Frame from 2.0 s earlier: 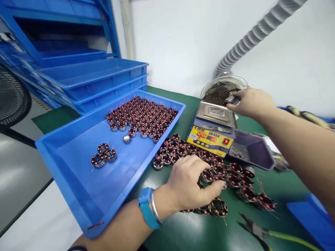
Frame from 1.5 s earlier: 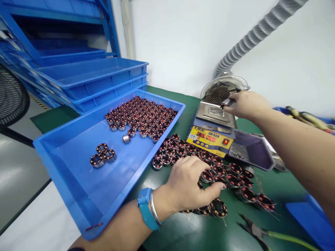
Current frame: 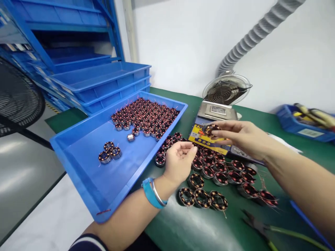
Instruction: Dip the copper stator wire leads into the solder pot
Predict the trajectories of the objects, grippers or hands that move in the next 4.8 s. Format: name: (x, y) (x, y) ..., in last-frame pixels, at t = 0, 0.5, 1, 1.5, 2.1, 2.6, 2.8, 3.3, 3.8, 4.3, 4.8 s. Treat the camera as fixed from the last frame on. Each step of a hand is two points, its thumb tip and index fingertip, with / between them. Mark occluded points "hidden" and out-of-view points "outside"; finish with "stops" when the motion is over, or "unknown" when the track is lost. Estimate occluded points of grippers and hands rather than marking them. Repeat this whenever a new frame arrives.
copper-wound stator ring: (212, 131) (233, 104) (230, 106) (229, 107) (232, 104) (252, 181) (234, 206) (226, 200) stops
copper-wound stator ring: (109, 147) (109, 147) (109, 147) (109, 147) (109, 147) (109, 147) (109, 147) (108, 148) (107, 148) (207, 197) (214, 171)
left hand: (201, 145)/(193, 145) (205, 156)/(200, 152) (208, 160)/(203, 154) (208, 160)/(203, 154) (206, 158)/(201, 153) (205, 153)/(199, 149) (206, 159)/(203, 153) (125, 147)/(122, 135) (119, 162)/(115, 153) (218, 215)/(204, 183) (211, 177)/(221, 161)
right hand: (206, 131)/(208, 126) (228, 106)/(235, 102) (225, 108)/(232, 105) (224, 108)/(231, 105) (226, 108)/(235, 105) (251, 174)/(246, 176) (235, 200)/(228, 202) (264, 191)/(250, 178) (285, 197)/(260, 175) (246, 224)/(213, 182) (213, 171)/(204, 159)

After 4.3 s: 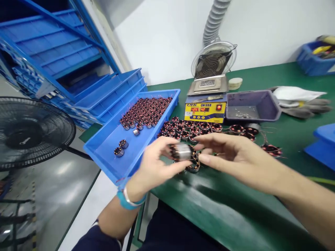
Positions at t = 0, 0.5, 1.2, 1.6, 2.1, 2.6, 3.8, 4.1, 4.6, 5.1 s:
copper-wound stator ring: (181, 151) (192, 133) (193, 127) (193, 127) (192, 126) (190, 126) (210, 71) (209, 72) (208, 66) (166, 116)
left hand: (190, 161)/(179, 142) (194, 141)/(196, 125) (192, 139)/(187, 142) (186, 126)/(182, 137) (180, 125)/(180, 138) (186, 129)/(181, 144) (197, 142)/(193, 145) (197, 142)/(194, 145) (192, 137)/(189, 137) (168, 117)/(166, 115)
right hand: (195, 155)/(190, 142) (186, 133)/(188, 129) (194, 131)/(195, 123) (193, 131)/(197, 124) (193, 129)/(197, 122) (192, 129)/(197, 123) (210, 76)/(212, 68) (208, 77)/(211, 70) (206, 70)/(212, 61) (161, 117)/(170, 113)

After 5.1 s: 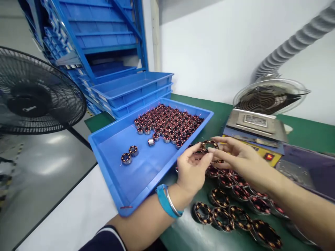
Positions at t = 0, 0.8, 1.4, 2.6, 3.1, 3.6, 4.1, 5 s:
copper-wound stator ring: (209, 148) (285, 113) (275, 116) (296, 133) (277, 178) (251, 242) stops
copper-wound stator ring: (133, 151) (133, 151) (133, 151) (133, 151) (133, 151) (136, 142) (248, 184) (250, 174)
left hand: (216, 151)/(205, 142) (232, 165)/(224, 163) (232, 168)/(226, 167) (229, 165)/(222, 163) (240, 250)/(224, 211) (144, 148)/(140, 142) (250, 196)/(263, 169) (233, 180)/(233, 167)
right hand: (205, 147)/(207, 140) (275, 115)/(287, 114) (267, 117)/(278, 115) (295, 134)/(292, 135) unknown

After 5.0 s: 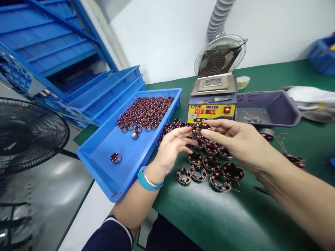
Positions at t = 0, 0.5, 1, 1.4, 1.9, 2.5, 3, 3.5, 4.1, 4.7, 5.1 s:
copper-wound stator ring: (201, 130) (200, 131) (200, 131) (200, 130) (208, 126) (210, 116) (219, 61) (211, 72) (199, 81) (181, 126) (221, 72)
left hand: (189, 139)/(191, 130) (200, 137)/(191, 146) (183, 133)/(175, 148) (188, 136)/(183, 149) (179, 137)/(171, 152) (180, 133)/(177, 147) (202, 150)/(193, 153) (203, 151)/(192, 154) (190, 134)/(179, 124) (176, 124)/(179, 121) (191, 135)/(187, 130)
right hand: (198, 130)/(196, 124) (195, 134)/(198, 125) (195, 136)/(198, 123) (195, 135)/(199, 122) (201, 130)/(207, 117) (205, 119)/(212, 104) (217, 68)/(218, 59) (206, 77)/(212, 73) (190, 86)/(200, 76) (173, 124)/(187, 126) (215, 74)/(226, 72)

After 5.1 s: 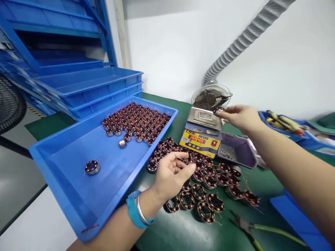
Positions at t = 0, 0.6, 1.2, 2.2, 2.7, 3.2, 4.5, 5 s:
copper-wound stator ring: (219, 112) (217, 110) (220, 108) (215, 148) (205, 181) (192, 223) stops
copper-wound stator ring: (92, 167) (92, 167) (92, 167) (92, 167) (114, 172) (143, 177) (212, 169) (210, 169)
left hand: (197, 165)/(189, 157) (200, 174)/(193, 162) (202, 175)/(194, 162) (200, 169)/(190, 158) (126, 175)/(116, 161) (150, 184)/(148, 173) (191, 165)/(184, 180) (216, 184)/(198, 183)
right hand: (213, 111)/(221, 113) (211, 111)/(217, 111) (212, 109)/(220, 108) (212, 139)/(215, 137) unknown

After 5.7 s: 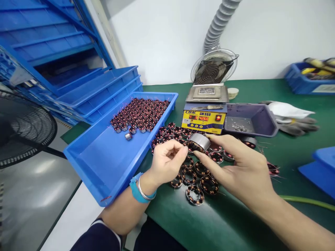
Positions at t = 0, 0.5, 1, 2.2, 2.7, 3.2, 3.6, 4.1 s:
copper-wound stator ring: (199, 143) (220, 106) (210, 75) (163, 126) (176, 131) (201, 100) (214, 83) (212, 85)
left hand: (190, 148)/(183, 157) (188, 152)/(182, 157) (192, 154)/(187, 156) (174, 128)/(168, 123) (177, 129)/(178, 127) (189, 141)/(184, 134) (192, 144)/(187, 137) (192, 144)/(187, 137)
right hand: (200, 148)/(202, 138) (217, 113)/(222, 101) (208, 78)/(217, 76) (165, 125)/(170, 122) (173, 126)/(185, 129) unknown

